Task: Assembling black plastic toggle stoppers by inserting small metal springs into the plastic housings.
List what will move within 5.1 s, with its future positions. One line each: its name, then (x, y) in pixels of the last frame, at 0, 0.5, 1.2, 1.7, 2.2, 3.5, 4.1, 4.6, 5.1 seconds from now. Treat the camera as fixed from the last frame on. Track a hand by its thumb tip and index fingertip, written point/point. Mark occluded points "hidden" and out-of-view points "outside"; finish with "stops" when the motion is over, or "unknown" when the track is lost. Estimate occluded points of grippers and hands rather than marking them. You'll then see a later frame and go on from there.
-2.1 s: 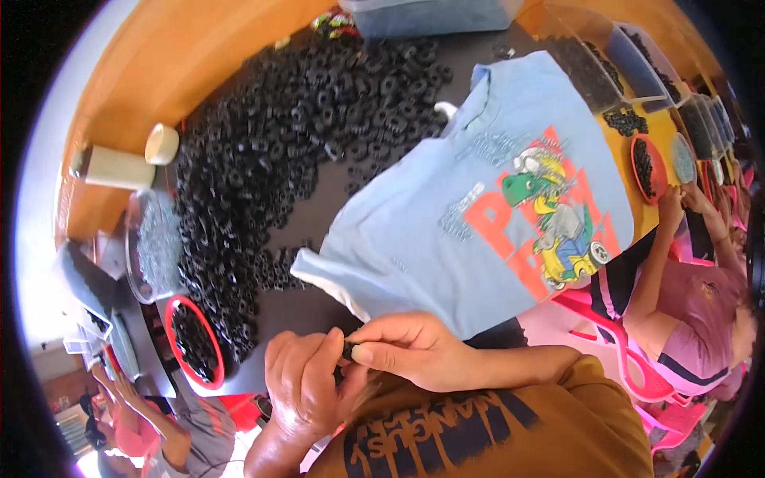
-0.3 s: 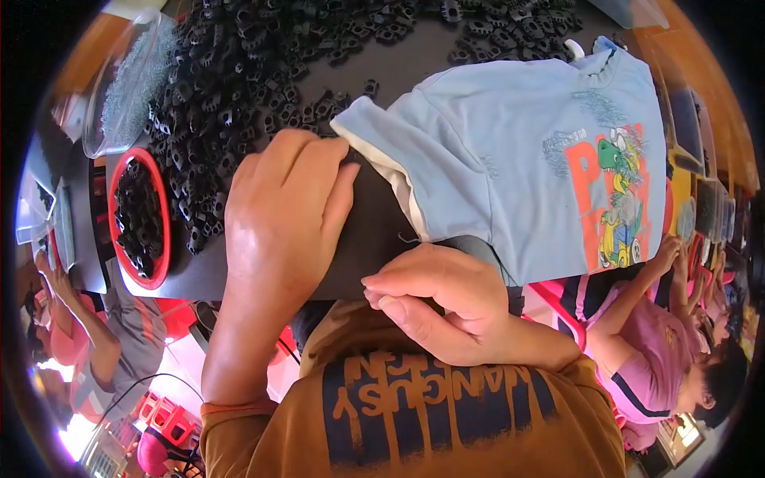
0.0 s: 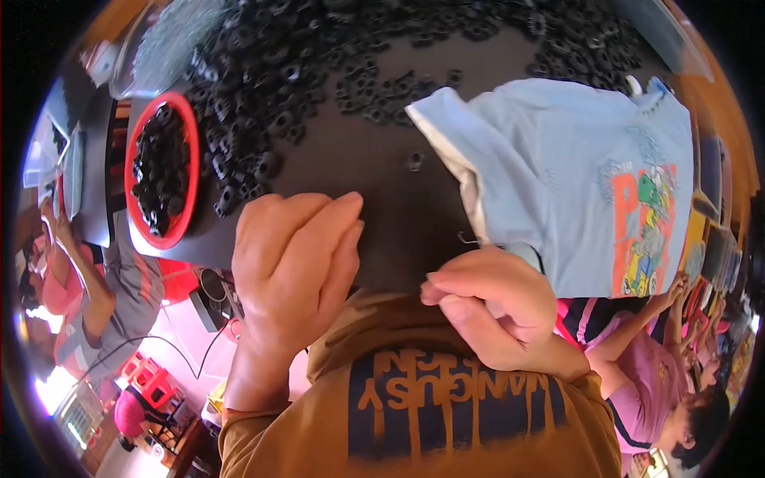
black toggle housing: hidden hidden (445, 267) (468, 263) (476, 273) (453, 321) (455, 324) (482, 314) (446, 304)
small metal spring: hidden hidden hidden hidden hidden hidden (599, 198) (592, 159) (439, 306)
left hand: (342, 224)/(346, 198) (268, 173)/(256, 148) (408, 273)/(413, 246) (428, 277)/(458, 235) (459, 175)/(478, 156) (563, 197)/(613, 174) (581, 199)/(609, 189) (565, 150)/(590, 150) (415, 310)/(439, 284)
right hand: (446, 296)/(436, 278) (440, 294)/(435, 274) (461, 294)/(458, 254) (500, 267)/(473, 241) (480, 290)/(471, 258) (463, 357)/(437, 321) (467, 364)/(439, 330) (492, 338)/(468, 305) (437, 325)/(438, 294)

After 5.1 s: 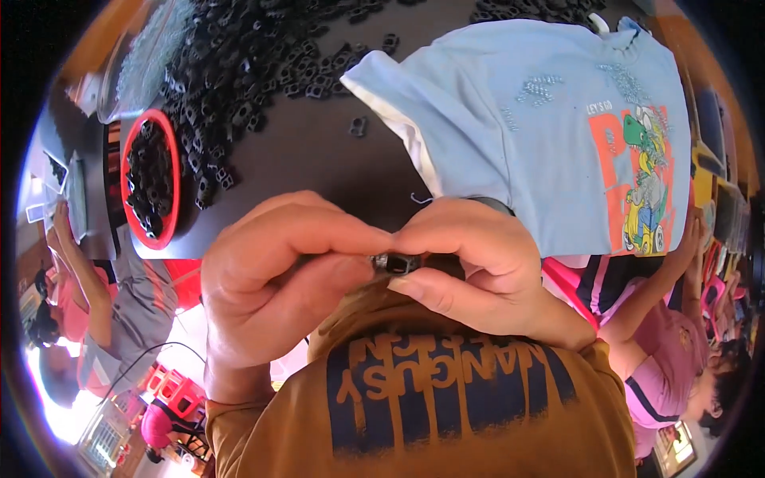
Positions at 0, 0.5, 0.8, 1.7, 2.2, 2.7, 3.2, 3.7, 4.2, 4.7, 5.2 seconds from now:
black toggle housing: (400, 263) (394, 276) (396, 267) (419, 267) (409, 251) (406, 251) (403, 253) (406, 237) (395, 225) (432, 27) hidden
small metal spring: (380, 261) hidden hidden (413, 266) (403, 251) (397, 250) hidden hidden hidden hidden hidden
black toggle plunger: hidden hidden hidden hidden hidden (387, 249) (395, 251) (393, 234) hidden hidden hidden
left hand: (358, 268)/(373, 236) (357, 279)/(374, 251) (372, 277)/(378, 245) (246, 160)/(240, 139) (260, 149)/(263, 134) (353, 250)/(387, 230) (360, 250)/(401, 228) (366, 233)/(393, 205) (392, 229)/(392, 188) (427, 59)/outside outside
right hand: (396, 287)/(388, 252) (394, 296)/(384, 263) (395, 292)/(388, 262) (407, 289)/(395, 250) (407, 275)/(397, 241) (407, 273)/(395, 238) (405, 277)/(397, 250) (407, 260)/(403, 240) (418, 242)/(397, 243) (401, 253)/(373, 237) (409, 265)/(395, 245)

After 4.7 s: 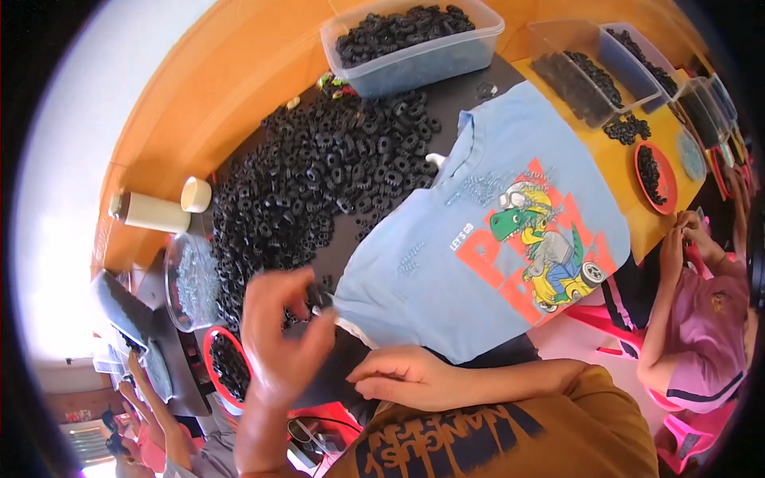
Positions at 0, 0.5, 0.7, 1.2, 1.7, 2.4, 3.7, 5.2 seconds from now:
left hand: (329, 304)/(314, 269) (378, 168)/(376, 137) (392, 398)/(351, 341) (405, 417)/(396, 385) (422, 435)/(428, 401) (413, 422)/(428, 403) (284, 336)/(273, 319) (339, 328)/(326, 325)
right hand: (366, 385)/(355, 380) (373, 390)/(364, 382) (375, 384)/(356, 368) (386, 434)/(378, 421) (392, 437)/(389, 419) (386, 455)/(387, 427) (408, 394)/(418, 383) (406, 407)/(417, 405)

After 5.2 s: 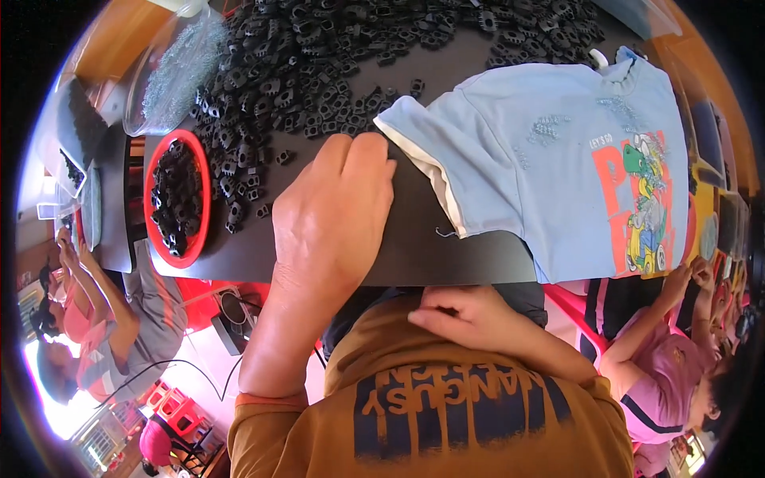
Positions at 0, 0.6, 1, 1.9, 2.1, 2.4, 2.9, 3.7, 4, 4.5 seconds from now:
black toggle housing: hidden (406, 230) (418, 236) (409, 302) (421, 310) (433, 319) (456, 253) (436, 242) (431, 244) (446, 246)
black toggle plunger: hidden (401, 195) (414, 212) (369, 164) hidden hidden hidden hidden hidden (365, 200)
small metal spring: (520, 158) (520, 158) (520, 158) (520, 158) (520, 158) (512, 164) (465, 203) (429, 238) (427, 242) (440, 244)
left hand: (389, 174)/(374, 161) (350, 193)/(404, 176) (366, 209)/(421, 187) (343, 135)/(390, 132) (473, 151)/(491, 141) (493, 162)/(505, 154) (463, 193)/(445, 185) (405, 232)/(404, 198) (405, 244)/(419, 215) (367, 219)/(392, 166)
right hand: (417, 321)/(428, 322) (434, 285)/(436, 235) (414, 259)/(423, 233) (414, 302)/(423, 284) (425, 314)/(438, 297) (436, 323)/(451, 297) (457, 274)/(462, 240) (437, 262)/(439, 230) (439, 265)/(439, 235) (442, 260)/(448, 241)

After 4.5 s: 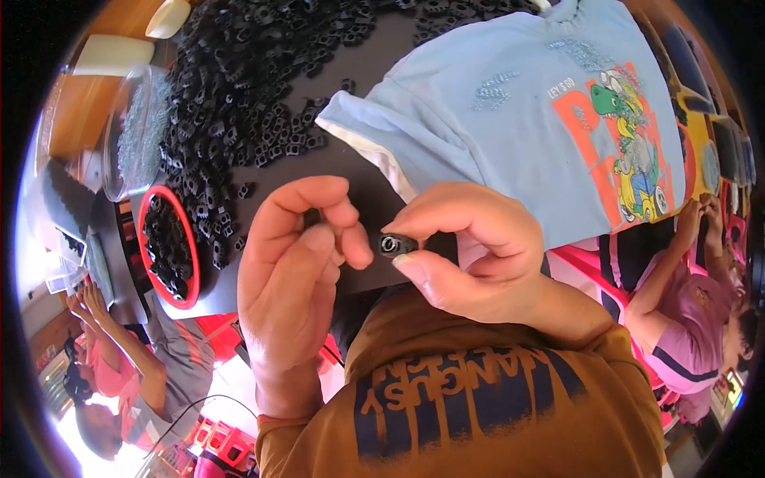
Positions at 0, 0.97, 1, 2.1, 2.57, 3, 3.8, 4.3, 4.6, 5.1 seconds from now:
black toggle housing: (397, 245) (392, 254) (391, 255) (393, 242) (393, 247) (389, 242) (389, 249) (399, 209) (412, 202) (422, 201)
black toggle plunger: (313, 219) (359, 255) (358, 255) (365, 247) (364, 254) (363, 243) (375, 252) (380, 207) hidden hidden
small metal spring: (390, 245) (376, 256) (375, 256) (378, 240) hidden hidden hidden hidden hidden hidden
left hand: (319, 235)/(332, 179) (341, 259)/(336, 202) (343, 260)/(337, 201) (347, 257)/(352, 243) (336, 275)/(337, 262) (349, 263)/(351, 246) (349, 264)/(370, 238) (377, 225)/(367, 177) (397, 212)/(388, 171) (422, 196)/(411, 139)
right hand: (397, 260)/(395, 241) (393, 266)/(391, 243) (394, 267)/(391, 245) (398, 264)/(380, 240) (394, 264)/(393, 253) (396, 263)/(380, 244) (400, 264)/(388, 246) (415, 231)/(393, 201) (438, 218)/(412, 194) (461, 192)/(409, 183)

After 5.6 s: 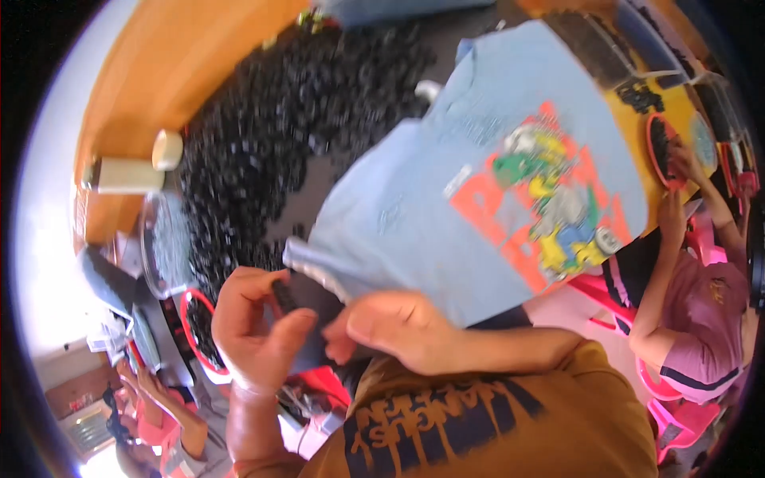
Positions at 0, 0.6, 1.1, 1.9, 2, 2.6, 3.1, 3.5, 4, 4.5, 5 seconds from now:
bunch of small black plungers: (266, 278) (266, 278) (266, 278) (281, 282) (283, 283) (292, 285) (302, 276) (289, 287) (289, 287) (289, 287) hidden
black toggle housing: hidden hidden hidden hidden hidden hidden hidden hidden hidden (324, 330) (355, 398)
left hand: (309, 303)/(280, 272) outside (254, 328)/(246, 317) (328, 302)/(284, 250) (335, 295)/(291, 240) (317, 314)/(263, 271) (322, 307)/(274, 259) (250, 287)/(238, 270) (246, 273)/(241, 266) (312, 337)/(309, 323) (311, 289)/(309, 281)
right hand: (350, 326)/(331, 342) (341, 366)/(335, 363) (347, 379)/(334, 364) (349, 366)/(334, 352) (349, 365)/(335, 351) (352, 344)/(335, 319) (351, 341)/(334, 313) (351, 341)/(335, 319) (345, 343)/(329, 325) (343, 346)/(320, 319) (362, 395)/(355, 380)

